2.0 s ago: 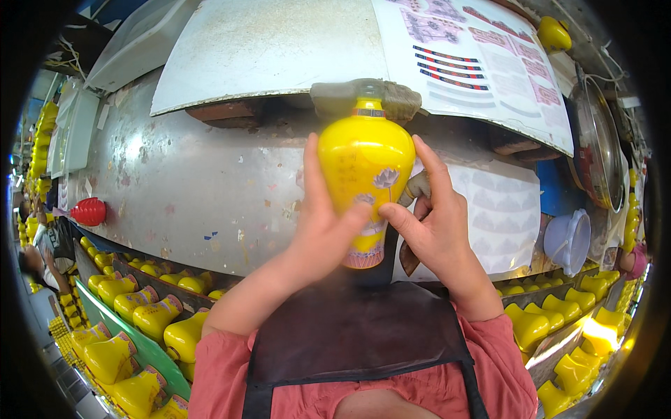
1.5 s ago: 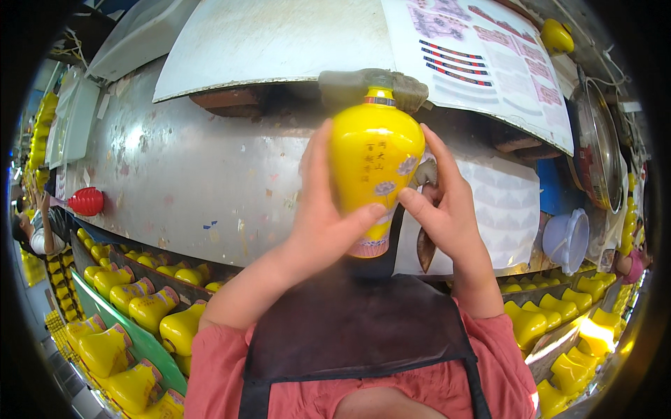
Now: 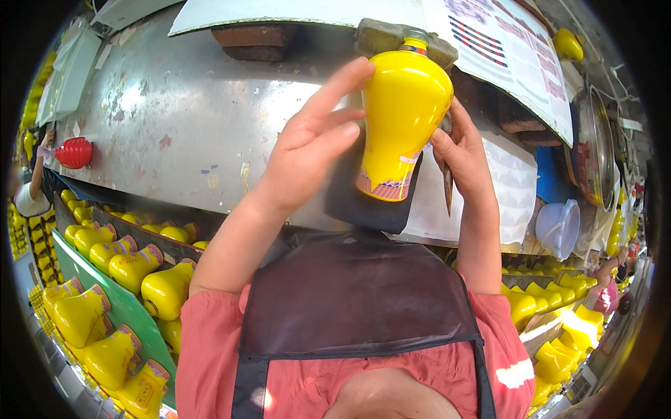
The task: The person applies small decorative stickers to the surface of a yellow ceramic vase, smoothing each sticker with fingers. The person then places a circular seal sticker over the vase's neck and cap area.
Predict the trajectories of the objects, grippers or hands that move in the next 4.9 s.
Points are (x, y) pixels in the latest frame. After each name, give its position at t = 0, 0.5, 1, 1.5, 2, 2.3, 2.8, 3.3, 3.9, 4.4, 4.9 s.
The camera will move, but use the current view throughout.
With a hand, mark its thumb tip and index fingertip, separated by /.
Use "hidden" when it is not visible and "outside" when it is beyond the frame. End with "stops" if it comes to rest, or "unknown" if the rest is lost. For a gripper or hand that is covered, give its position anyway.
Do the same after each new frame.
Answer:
brown scraper card: (448, 189) (444, 191) (438, 194) (429, 204) (432, 202) (433, 202) (433, 203) (433, 203) (422, 200) (432, 192) (437, 184)
small gray cloth: (445, 126) (445, 127) (447, 126) (434, 134) (435, 133) (436, 133) (435, 135) (436, 135) (432, 133) (437, 132) (445, 122)
left hand: (355, 127)/(361, 63) (368, 115)/(365, 66) (389, 101)/(364, 65) (384, 129)/(344, 65) (399, 135)/(371, 67) (384, 124)/(350, 64) (379, 120)/(346, 65) (390, 144)/(339, 67) (397, 153)/(345, 66) (402, 154)/(347, 67) (401, 72)/(389, 57)
right hand: (423, 128)/(431, 87) (424, 129)/(438, 89) (421, 138)/(444, 86) (407, 152)/(442, 91) (415, 149)/(444, 86) (419, 149)/(443, 87) (419, 150)/(441, 88) (420, 149)/(444, 88) (406, 146)/(440, 89) (420, 141)/(439, 91) (414, 131)/(443, 75)

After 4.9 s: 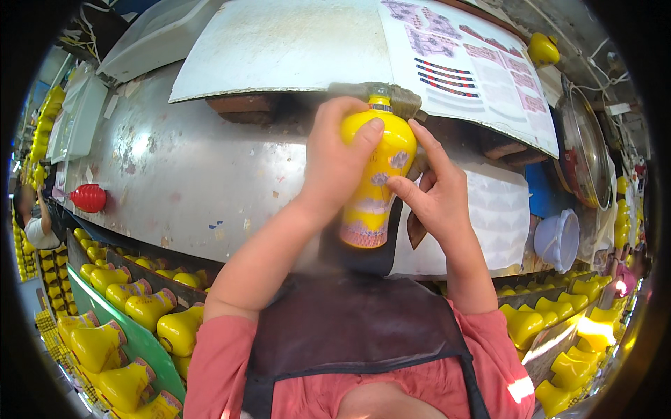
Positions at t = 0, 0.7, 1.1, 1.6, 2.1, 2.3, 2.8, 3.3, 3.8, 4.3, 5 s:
yellow ceramic vase: (374, 168) (373, 172) (373, 172) (375, 168) (381, 166) (381, 164) (376, 159) (372, 154) (372, 149) (371, 151) (367, 153)
brown scraper card: (416, 226) (415, 228) (414, 227) (416, 228) (419, 225) (421, 222) (427, 210) (425, 198) (419, 223) (422, 188) (433, 145)
small gray cloth: (418, 168) (418, 170) (417, 170) (421, 169) (422, 165) (420, 164) (412, 172) (412, 163) (404, 182) hidden hidden
left hand: (372, 128)/(362, 113) (370, 122)/(362, 115) (348, 110)/(361, 112) (386, 180)/(348, 118) (386, 193)/(350, 119) (380, 184)/(342, 116) (384, 195)/(338, 116) (376, 185)/(327, 114) (378, 209)/(337, 145) (352, 189)/(332, 147) (363, 218)/(340, 156)
right hand: (390, 181)/(412, 122) (388, 188)/(409, 127) (387, 187)/(409, 126) (387, 185)/(410, 125) (394, 181)/(412, 122) (404, 170)/(411, 124) (399, 150)/(404, 125) (403, 134)/(401, 120) (407, 160)/(400, 145) (440, 169)/(425, 160) (430, 144)/(443, 128)

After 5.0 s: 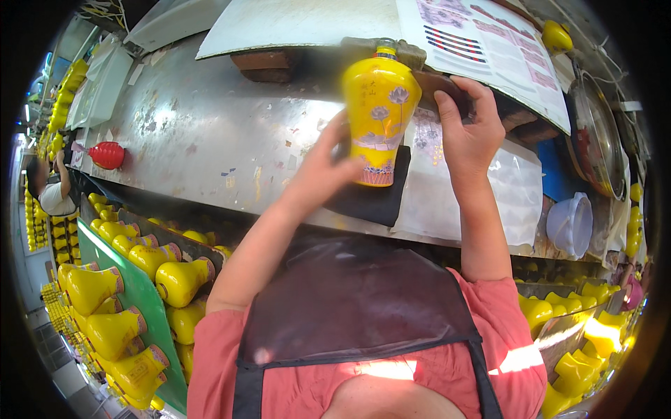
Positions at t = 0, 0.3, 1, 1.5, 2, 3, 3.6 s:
brown scraper card: (438, 94) (441, 122) (424, 202) (425, 202) (429, 207) (438, 195) (434, 166)
small gray cloth: hidden hidden (410, 170) (411, 170) (415, 172) (425, 145) hidden
left hand: (370, 164)/(351, 107) (383, 181)/(358, 110) (382, 182)/(353, 123) (385, 181)/(355, 121) (381, 182)/(357, 124) (363, 184)/(346, 137) (312, 212)/(299, 185)
right hand: (436, 93)/(447, 79) (447, 116)/(448, 104) (412, 164)/(398, 138) (412, 167)/(398, 138) (419, 173)/(404, 139) (430, 155)/(426, 137) (433, 147)/(434, 139)

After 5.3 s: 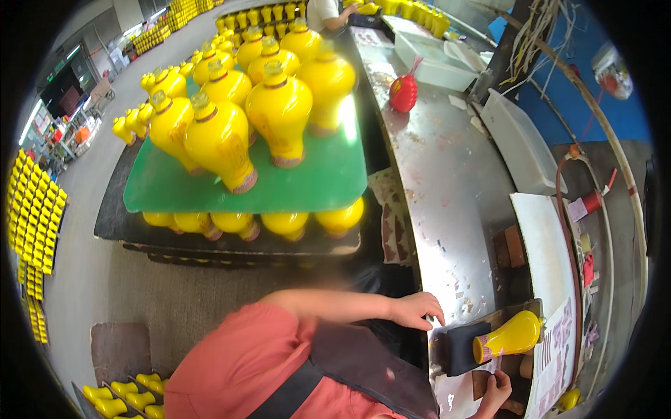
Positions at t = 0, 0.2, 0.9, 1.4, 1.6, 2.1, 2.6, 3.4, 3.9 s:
yellow ceramic vase: (511, 335) (511, 335) (511, 335) (511, 335) (511, 335) (503, 338) (524, 269) (500, 171) (515, 181)
brown scraper card: (480, 383) (479, 382) (498, 393) (504, 402) (496, 414) outside outside (468, 415) outside
small gray cloth: hidden hidden hidden (517, 389) (507, 396) (492, 402) (483, 401) (476, 395) outside
left hand: (428, 328)/(439, 325) (427, 327)/(438, 323) (426, 319)/(437, 314) (469, 299)/(481, 287) (510, 312)/(525, 301) (541, 326)/(537, 319) (538, 249)/(536, 242) (513, 154)/(505, 148) (539, 158)/(535, 146)
right hand: (492, 376)/(496, 370) (488, 371)/(494, 365) (508, 383)/(510, 379) (520, 391)/(525, 381) (519, 396)/(518, 389) (505, 399)/(501, 394) (495, 399)/(491, 393) (489, 392)/(483, 388) outside

